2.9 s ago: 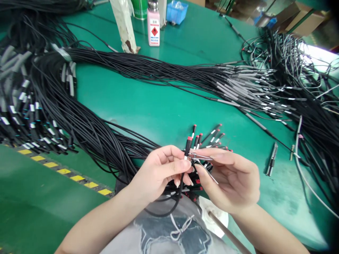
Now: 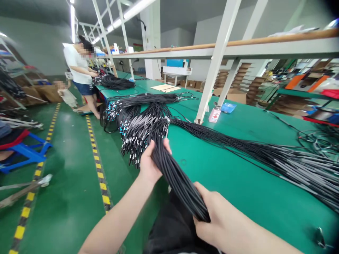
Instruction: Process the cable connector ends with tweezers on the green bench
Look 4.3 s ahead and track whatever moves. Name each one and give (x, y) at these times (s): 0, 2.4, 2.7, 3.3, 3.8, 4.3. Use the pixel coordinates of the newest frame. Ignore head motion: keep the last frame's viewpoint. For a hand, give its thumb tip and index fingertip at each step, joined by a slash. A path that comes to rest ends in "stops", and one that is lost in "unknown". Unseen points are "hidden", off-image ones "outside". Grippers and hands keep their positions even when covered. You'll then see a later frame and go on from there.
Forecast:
bundle of black cables with red tips: (177, 180) (175, 129) stops
right hand: (202, 219)/(191, 210) (263, 190)/(254, 182) (266, 200)/(257, 195) (297, 225)/(283, 216) (331, 238)/(317, 234) (329, 231)/(321, 229)

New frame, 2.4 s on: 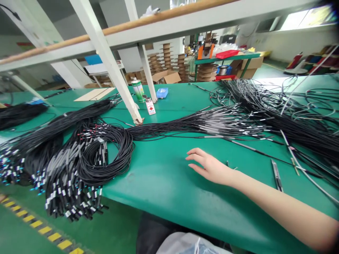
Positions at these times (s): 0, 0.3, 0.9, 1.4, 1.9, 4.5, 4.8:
bundle of black cables with red tips: (106, 152) (106, 152) (106, 152) (106, 152) (106, 152) (74, 159) (92, 144)
bundle of black cables with grey sleeves: (185, 125) (185, 125) (185, 125) (185, 125) (185, 124) (154, 157) (154, 157)
right hand: (191, 165)/(185, 161) (193, 173)/(189, 172) (213, 178)/(208, 174) (233, 165)/(229, 166) (232, 162)/(230, 162) unknown

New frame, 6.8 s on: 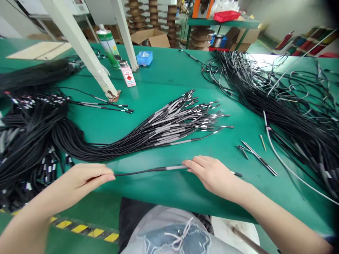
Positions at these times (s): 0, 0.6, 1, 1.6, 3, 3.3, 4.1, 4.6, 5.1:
black cable with white-labelled connector: (172, 168) (198, 153) (182, 150) (182, 162) (181, 172) (182, 172) (180, 171) (182, 171) (183, 173)
small metal tweezers: (243, 151) (243, 151) (253, 144) (268, 131) (253, 139) stops
metal utility knife: (260, 158) (260, 158) (262, 155) (255, 148) (188, 170) stops
left hand: (112, 179)/(110, 187) (179, 170)/(183, 175) (179, 169)/(183, 178) (180, 178)/(181, 187) (182, 174)/(186, 167) (182, 174)/(186, 167) (183, 172)/(185, 169) (186, 173)/(183, 169) (187, 176)/(182, 171)
right hand: (192, 167)/(185, 165) (221, 155)/(216, 153) (252, 143)/(257, 147) (249, 136)/(250, 142) (193, 173)/(184, 166) (191, 174)/(184, 166) stops

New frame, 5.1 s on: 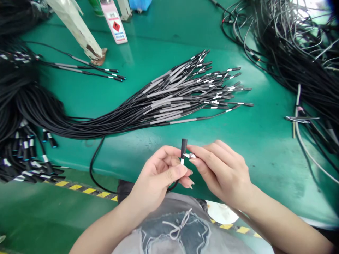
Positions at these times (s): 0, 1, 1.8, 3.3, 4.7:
black cable with white-labelled connector: (182, 160) (185, 164) (184, 164) (188, 167) (185, 167)
metal utility knife: (191, 156) (195, 154) (198, 149) (212, 144) (205, 147)
left hand: (189, 165)/(182, 157) (191, 169)/(185, 162) (191, 167)/(184, 163) (192, 171)/(186, 167) (189, 170)/(181, 168)
right hand: (194, 160)/(188, 150) (199, 157)/(191, 148) (199, 153)/(193, 144) (211, 145)/(202, 143) (206, 148)/(200, 144)

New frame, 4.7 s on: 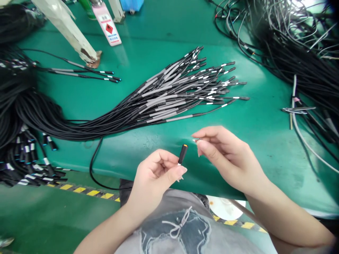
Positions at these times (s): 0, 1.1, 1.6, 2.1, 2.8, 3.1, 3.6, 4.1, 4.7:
black cable with white-labelled connector: (180, 162) (179, 162) (180, 163) (181, 164) (182, 165) (183, 167) (184, 167) (185, 168) (182, 165)
metal utility knife: (198, 141) (188, 152) (190, 150) (191, 148) (196, 147) (201, 141) (214, 151) (213, 153) (210, 150)
left hand: (184, 165)/(176, 164) (183, 161)/(184, 162) (183, 162)/(186, 162) (184, 162)/(187, 163) (185, 164)/(187, 166) (187, 165)/(189, 169) (187, 164)/(188, 169) (188, 165)/(187, 169) (185, 162)/(184, 167)
right hand: (199, 142)/(193, 139) (192, 157)/(183, 144) (194, 153)/(184, 142) (195, 153)/(183, 142) (198, 147)/(191, 144) (205, 138)/(199, 135) (196, 147)/(197, 154) (191, 156)/(194, 169) (198, 152)/(197, 151)

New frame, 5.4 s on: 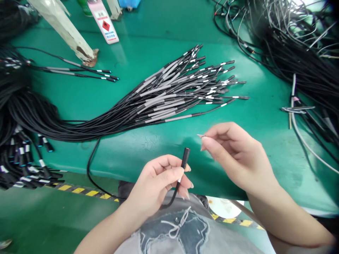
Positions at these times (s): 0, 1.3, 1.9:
black cable with white-labelled connector: (183, 169) (190, 167) (220, 192)
metal utility knife: (204, 137) (213, 146) (262, 121)
left hand: (185, 168)/(188, 172) (199, 173)/(189, 175) (179, 116)/(182, 108)
right hand: (202, 142)/(203, 140) (197, 151)/(190, 143) (242, 118)/(231, 113)

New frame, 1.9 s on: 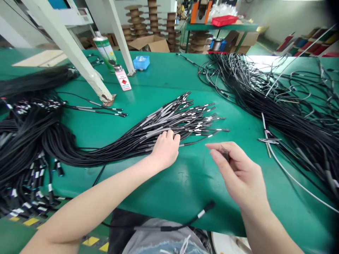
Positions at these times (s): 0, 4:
small bunch of black cables: (180, 140) (148, 166)
left hand: (174, 145)/(176, 138) (161, 170)/(166, 169)

